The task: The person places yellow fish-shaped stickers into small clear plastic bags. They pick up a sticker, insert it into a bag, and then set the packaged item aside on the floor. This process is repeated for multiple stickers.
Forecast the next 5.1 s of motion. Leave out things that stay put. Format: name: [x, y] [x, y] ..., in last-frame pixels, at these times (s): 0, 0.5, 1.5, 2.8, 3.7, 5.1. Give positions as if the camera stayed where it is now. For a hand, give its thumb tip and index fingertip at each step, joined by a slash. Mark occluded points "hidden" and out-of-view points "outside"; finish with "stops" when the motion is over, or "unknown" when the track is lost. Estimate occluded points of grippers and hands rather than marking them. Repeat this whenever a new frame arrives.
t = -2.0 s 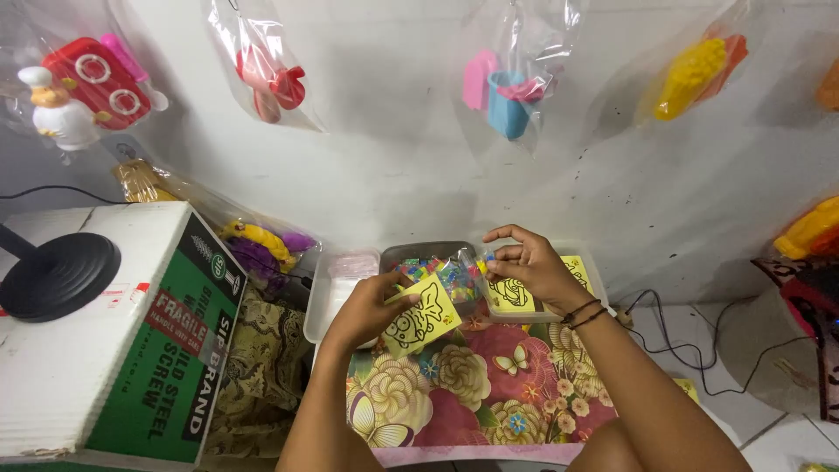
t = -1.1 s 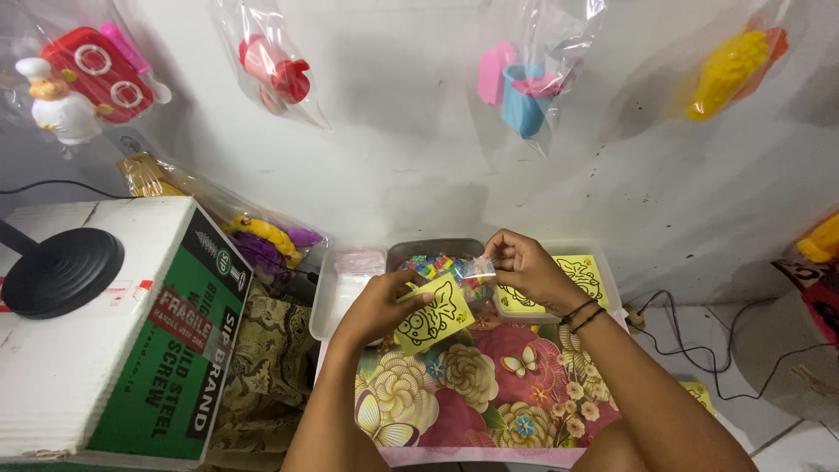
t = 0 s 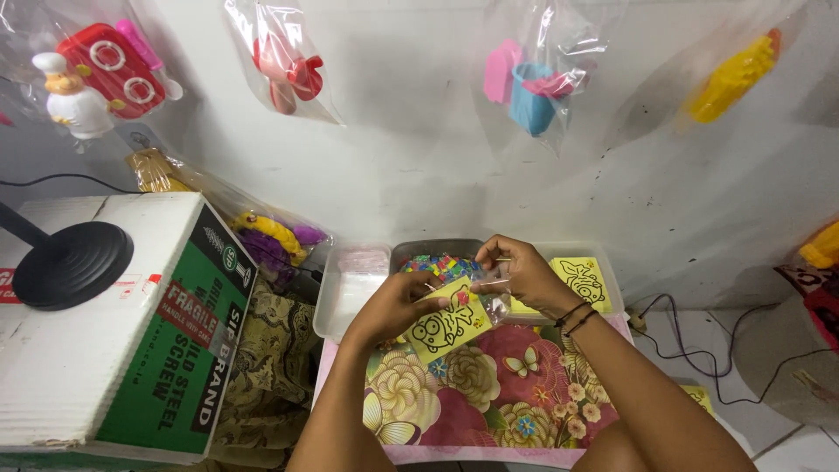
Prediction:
clear plastic bag with yellow fish sticker: [448, 321] [455, 331] [467, 325] [409, 266] [413, 278] [417, 280]
left hand: [444, 305]/[443, 297] [452, 314]/[453, 306] [447, 317]/[449, 308] [390, 266]/[389, 258] [394, 280]/[395, 270] [399, 282]/[396, 271]
right hand: [473, 288]/[477, 258] [462, 302]/[475, 301] [465, 300]/[470, 297] [477, 257]/[478, 276] [440, 333]/[439, 333] [428, 322]/[427, 320]

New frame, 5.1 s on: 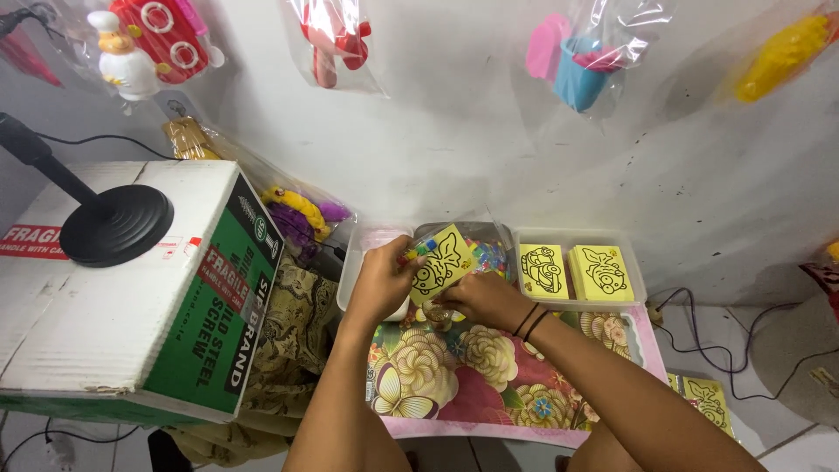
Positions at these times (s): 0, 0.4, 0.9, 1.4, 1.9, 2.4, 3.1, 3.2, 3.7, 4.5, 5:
right hand: [446, 306]/[444, 305] [447, 306]/[447, 304] [455, 300]/[456, 298] [449, 305]/[447, 306] [449, 303]/[452, 303] [445, 307]/[448, 307] [447, 307]/[450, 307] [444, 308]/[447, 309] [472, 295]/[476, 294] [495, 339]/[498, 337] [489, 330]/[491, 328]

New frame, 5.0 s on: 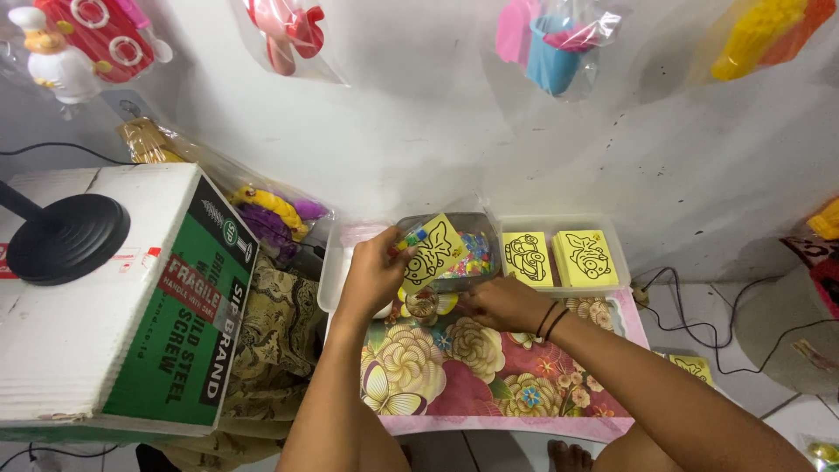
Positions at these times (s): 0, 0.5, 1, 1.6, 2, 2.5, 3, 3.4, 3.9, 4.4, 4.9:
clear plastic bag with yellow fish sticker: [431, 253] [432, 254] [431, 254] [434, 255] [434, 255] [437, 255] [447, 284] [459, 300] [457, 301] [461, 310] [457, 311]
left hand: [413, 253]/[409, 245] [414, 253]/[410, 245] [414, 254]/[410, 246] [417, 255]/[412, 246] [417, 256]/[411, 251] [419, 256]/[413, 251] [426, 275]/[429, 265] [431, 288]/[438, 282] [432, 292]/[435, 286] [434, 303]/[439, 291] [434, 304]/[442, 290]
right hand: [476, 318]/[478, 316] [479, 321]/[484, 323] [484, 329]/[489, 327] [490, 334]/[493, 336] [488, 334]/[492, 336] [487, 329]/[490, 332] [536, 245]/[535, 238] [513, 280]/[508, 270] [487, 295]/[486, 289] [483, 304]/[482, 300] [488, 291]/[483, 286]

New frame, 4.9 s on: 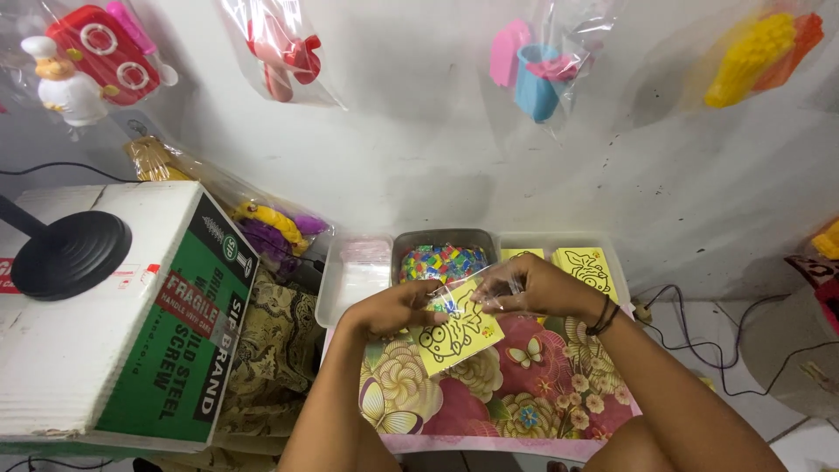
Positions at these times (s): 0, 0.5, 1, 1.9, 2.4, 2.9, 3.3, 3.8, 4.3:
clear plastic bag with yellow fish sticker: [455, 325] [454, 324] [456, 324] [455, 320] [457, 319] [457, 318] [454, 317] [456, 307] [452, 283]
left hand: [433, 317]/[442, 303] [429, 313]/[439, 301] [435, 314]/[443, 303] [436, 310]/[440, 301] [439, 309]/[440, 300] [441, 306]/[442, 297] [439, 308]/[440, 300] [438, 301]/[441, 289] [438, 287]/[435, 273]
right hand: [486, 306]/[481, 301] [502, 290]/[503, 287] [493, 297]/[491, 291] [485, 292]/[484, 297] [484, 295]/[485, 309] [481, 293]/[481, 309] [478, 295]/[472, 308] [528, 231]/[489, 280] [494, 266]/[500, 208]

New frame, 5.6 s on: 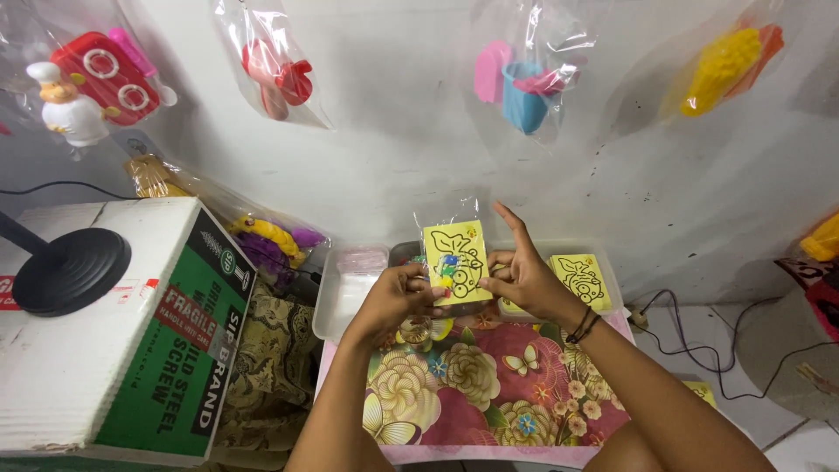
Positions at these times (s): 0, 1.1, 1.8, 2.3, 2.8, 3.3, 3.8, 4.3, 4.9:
clear plastic bag with yellow fish sticker: [456, 261] [459, 282] [461, 286] [470, 299] [463, 306] [466, 315] [476, 303] [484, 323] [487, 331]
left hand: [442, 289]/[432, 283] [424, 267]/[426, 247] [427, 269]/[424, 270] [414, 258]/[420, 268] [440, 284]/[439, 253] [445, 292]/[449, 257] [419, 289]/[423, 283] [454, 299]/[457, 296] [452, 302]/[456, 302]
right hand: [482, 284]/[499, 202] [483, 278]/[472, 241] [483, 267]/[488, 268] [488, 265]/[486, 279] [481, 270]/[477, 278] [481, 271]/[477, 276] [497, 265]/[490, 269] [505, 282]/[497, 284] [504, 300]/[513, 306]

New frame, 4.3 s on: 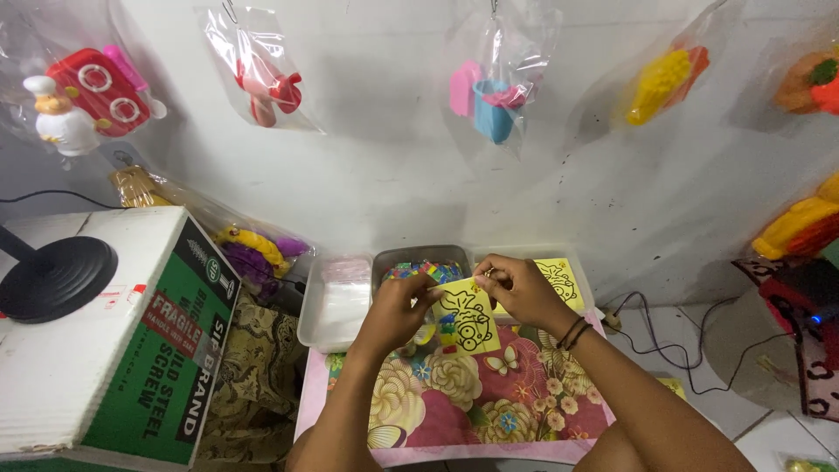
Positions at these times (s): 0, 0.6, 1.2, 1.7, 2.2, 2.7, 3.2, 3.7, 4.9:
clear plastic bag with yellow fish sticker: [465, 316] [469, 323] [467, 325] [470, 326] [466, 323] [466, 328] [454, 333] [461, 336] [459, 329]
left hand: [437, 294]/[440, 291] [435, 297]/[439, 298] [435, 296]/[439, 300] [433, 298]/[434, 305] [431, 289]/[424, 311] [441, 293]/[443, 280] [442, 308]/[442, 310] [445, 314]/[443, 316] [423, 304]/[425, 319]
right hand: [485, 277]/[477, 279] [484, 295]/[493, 300] [490, 283]/[482, 284] [491, 294]/[489, 292] [488, 291]/[488, 292] [486, 296]/[484, 295] [468, 302]/[465, 292] [469, 303]/[473, 308] [475, 293]/[480, 300]

